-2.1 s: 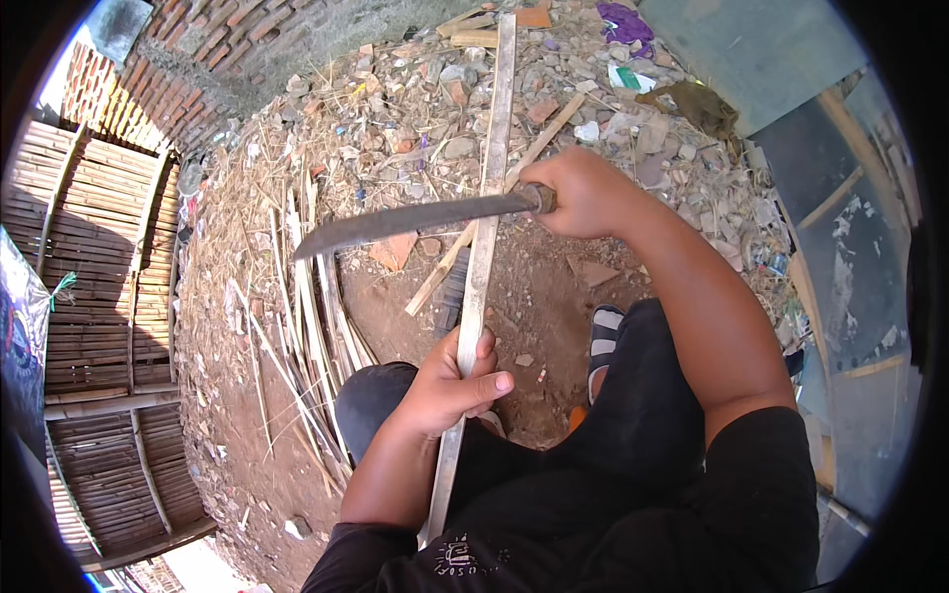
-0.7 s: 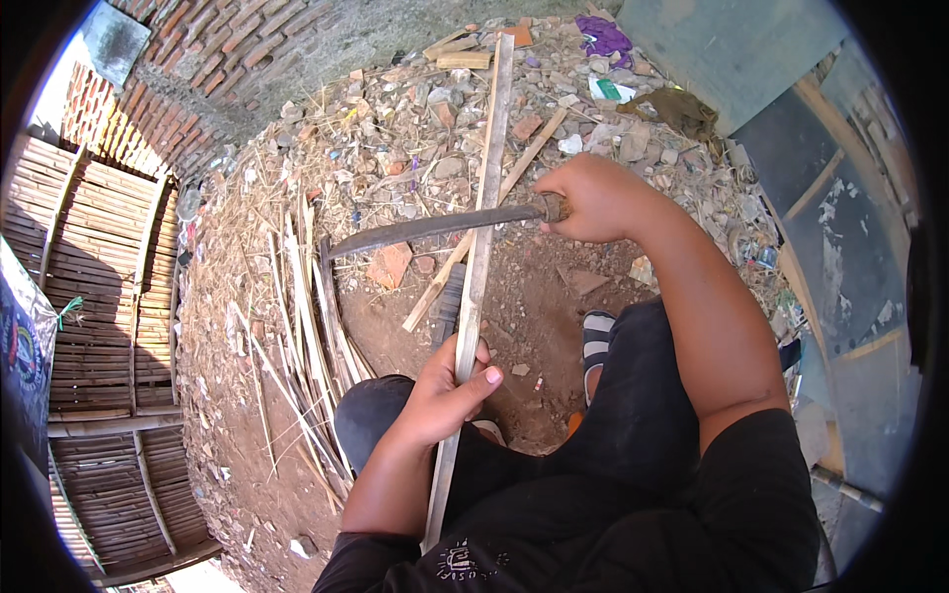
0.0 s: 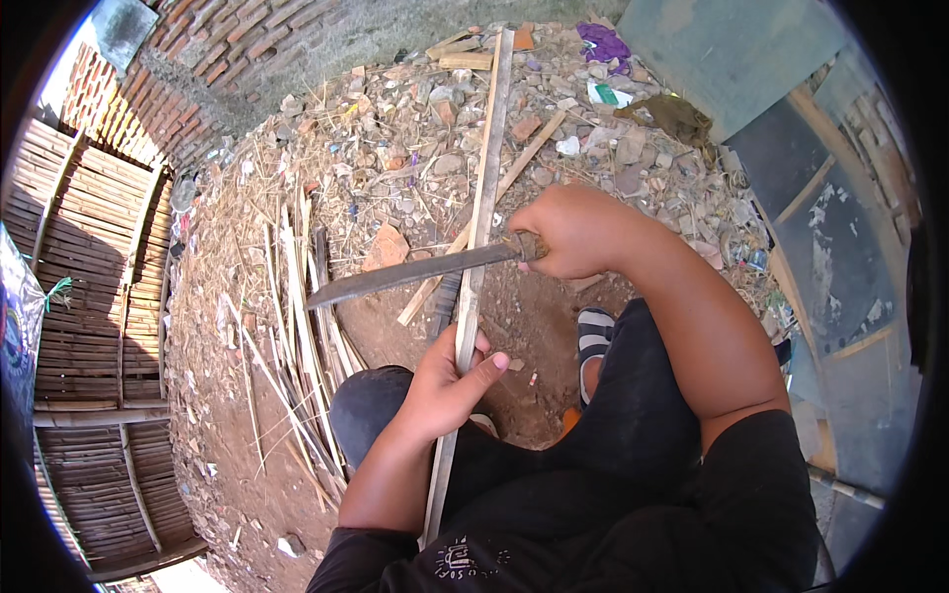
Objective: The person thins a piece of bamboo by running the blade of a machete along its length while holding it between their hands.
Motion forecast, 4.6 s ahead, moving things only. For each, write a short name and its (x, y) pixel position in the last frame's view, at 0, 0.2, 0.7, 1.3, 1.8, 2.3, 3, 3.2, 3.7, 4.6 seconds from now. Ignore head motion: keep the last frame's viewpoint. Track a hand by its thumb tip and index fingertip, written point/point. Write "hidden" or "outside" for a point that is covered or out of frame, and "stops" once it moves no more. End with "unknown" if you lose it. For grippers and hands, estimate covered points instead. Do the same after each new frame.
machete: (430, 267) (443, 186) (461, 188) (456, 194) (451, 201) (441, 209) (441, 282) (453, 172) (459, 164) (470, 164)
long bamboo strip: (472, 288) (474, 289) (476, 276) (480, 261) (481, 261) (478, 258) (476, 267) (475, 267) (472, 269) (467, 262)
right hand: (531, 267)/(528, 237) (543, 229)/(542, 205) (552, 217)/(557, 196) (546, 218)/(547, 195) (543, 221)/(551, 200) (540, 232)/(540, 210) (533, 272)/(532, 246) (538, 214)/(542, 194) (539, 206)/(542, 181) (552, 203)/(555, 180)

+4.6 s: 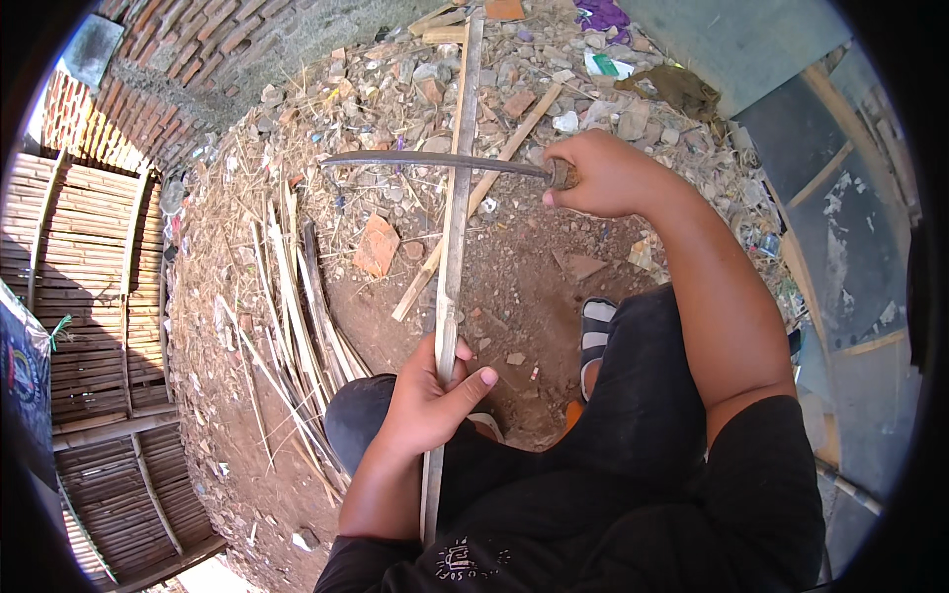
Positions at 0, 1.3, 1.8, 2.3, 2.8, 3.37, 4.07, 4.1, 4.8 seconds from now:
machete: (448, 160) (428, 297) (440, 223) (426, 248) (424, 297) (436, 198) (431, 242) (434, 215) (427, 284)
long bamboo strip: (449, 276) (428, 273) (431, 276) (429, 276) (431, 278) (432, 274) (436, 275) (435, 274) (444, 269)
left hand: (491, 374)/(467, 356) (469, 376)/(448, 355) (471, 374)/(450, 353) (469, 372)/(449, 353) (468, 374)/(449, 354) (471, 368)/(450, 350) (475, 372)/(454, 354) stops
right hand: (545, 202)/(549, 172) (539, 286)/(536, 254) (552, 245)/(558, 215) (536, 261)/(539, 229) (537, 291)/(520, 253) (543, 238)/(545, 209) (541, 249)/(543, 221) (545, 236)/(549, 210) (536, 272)/(534, 239)

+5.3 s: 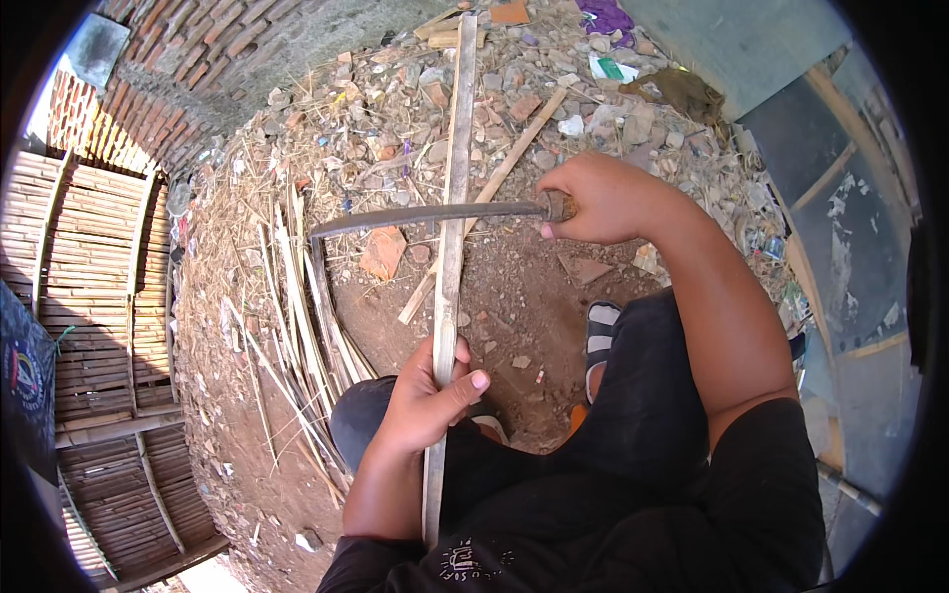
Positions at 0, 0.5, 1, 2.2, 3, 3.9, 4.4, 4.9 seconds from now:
machete: (442, 211) (440, 206) (425, 284) (424, 245) (434, 208) (427, 240) (436, 289) (432, 277)
right hand: (549, 237)/(557, 209) (547, 235)/(557, 210) (529, 281)/(527, 248) (540, 260)/(528, 227) (537, 239)/(543, 211) (537, 257)/(544, 226) (541, 267)/(544, 235) (537, 267)/(542, 238)

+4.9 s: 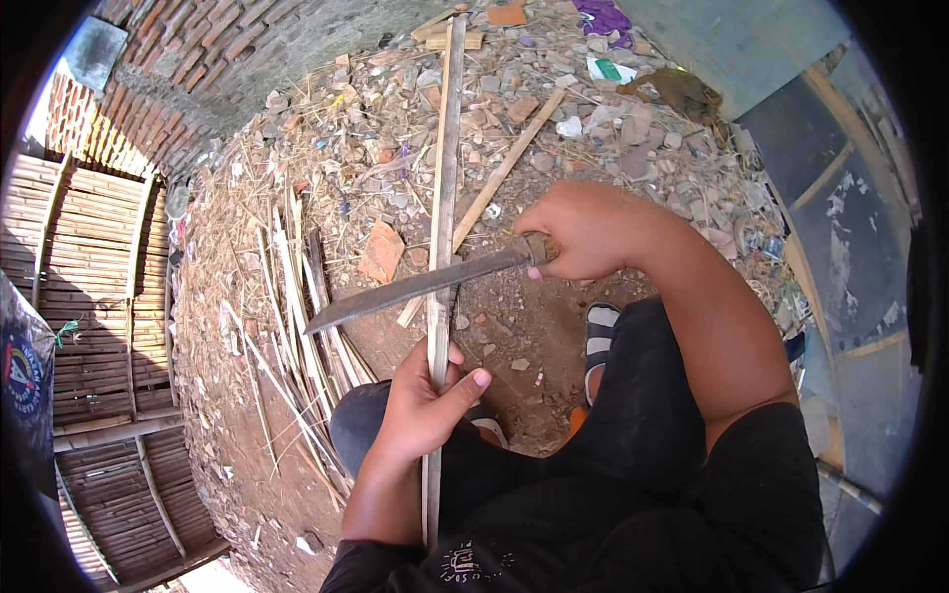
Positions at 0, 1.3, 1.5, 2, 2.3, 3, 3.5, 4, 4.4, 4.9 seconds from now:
machete: (430, 280) (427, 304) (419, 284) (402, 315) (393, 326) (383, 294) (358, 261) (372, 254) (378, 207) (375, 274)
long bamboo strip: (439, 291) (438, 279) (438, 267) (442, 281) (444, 289) (437, 299) (419, 293) (426, 300) (427, 295) (426, 288)
left hand: (483, 372)/(460, 357) (483, 372)/(459, 358) (483, 372)/(460, 359) (489, 373)/(462, 360) (491, 373)/(463, 361) (485, 370)/(457, 357) (470, 375)/(444, 355) (468, 375)/(444, 354) (466, 378)/(444, 358) (467, 382)/(446, 359)
right hand: (535, 270)/(541, 241) (527, 300)/(533, 266) (528, 289)/(531, 256) (512, 278)/(501, 255) (502, 285)/(486, 262) (493, 271)/(485, 251) (478, 282)/(469, 263) (484, 263)/(477, 246) (489, 249)/(483, 230) (499, 265)/(491, 245)

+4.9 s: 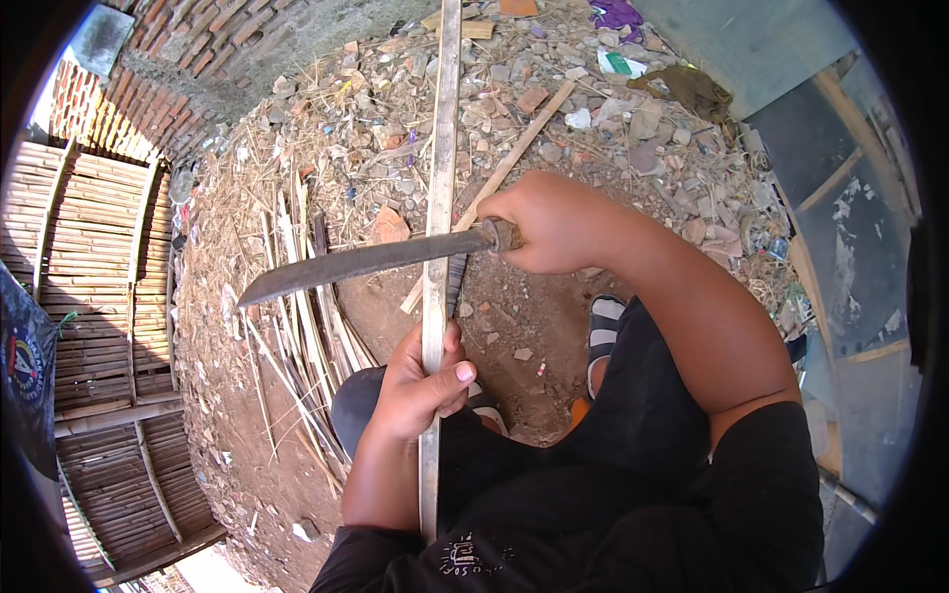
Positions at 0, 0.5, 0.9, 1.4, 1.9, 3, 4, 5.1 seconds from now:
machete: (383, 256) (418, 258) (424, 268) (439, 202) (435, 211) (428, 248) (414, 238) (416, 249)
left hand: (473, 367)/(452, 344) (484, 364)/(460, 343) (481, 360)/(458, 339) (484, 356)/(461, 337) stops
right hand: (508, 251)/(500, 231) (538, 237)/(527, 216) (539, 240)/(533, 217) (541, 221)/(548, 197) (536, 234)/(537, 207) (531, 253)/(532, 226) (521, 268)/(519, 237) (523, 262)/(522, 239)

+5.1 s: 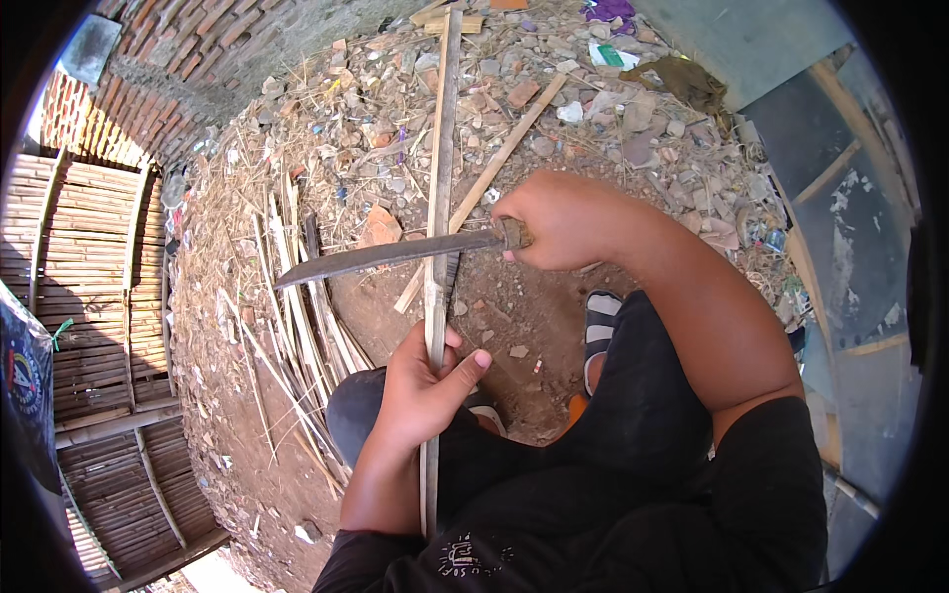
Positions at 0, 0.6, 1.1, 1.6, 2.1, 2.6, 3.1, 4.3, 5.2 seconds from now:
machete: (405, 251) (375, 304) (367, 311) (377, 253) (382, 237) (390, 269) (404, 230) (384, 217) (384, 271)
long bamboo strip: (436, 274) (432, 295) (428, 276) (429, 285) (437, 288) (437, 284) (444, 286) (409, 312) (424, 306)
left hand: (482, 359)/(458, 343) (481, 348)/(451, 338) (481, 347)/(450, 338) (479, 346)/(450, 339) (485, 355)/(456, 342) (484, 352)/(455, 343) (483, 371)/(457, 360) (460, 362)/(437, 354) (486, 378)/(448, 349)
right hand: (515, 261)/(514, 237) (489, 284)/(473, 268) (496, 284)/(470, 268) (496, 261)/(483, 244) (496, 249)/(484, 226) (510, 245)/(499, 223) (531, 240)/(523, 203) (508, 235)/(510, 201) (514, 257)/(510, 224)

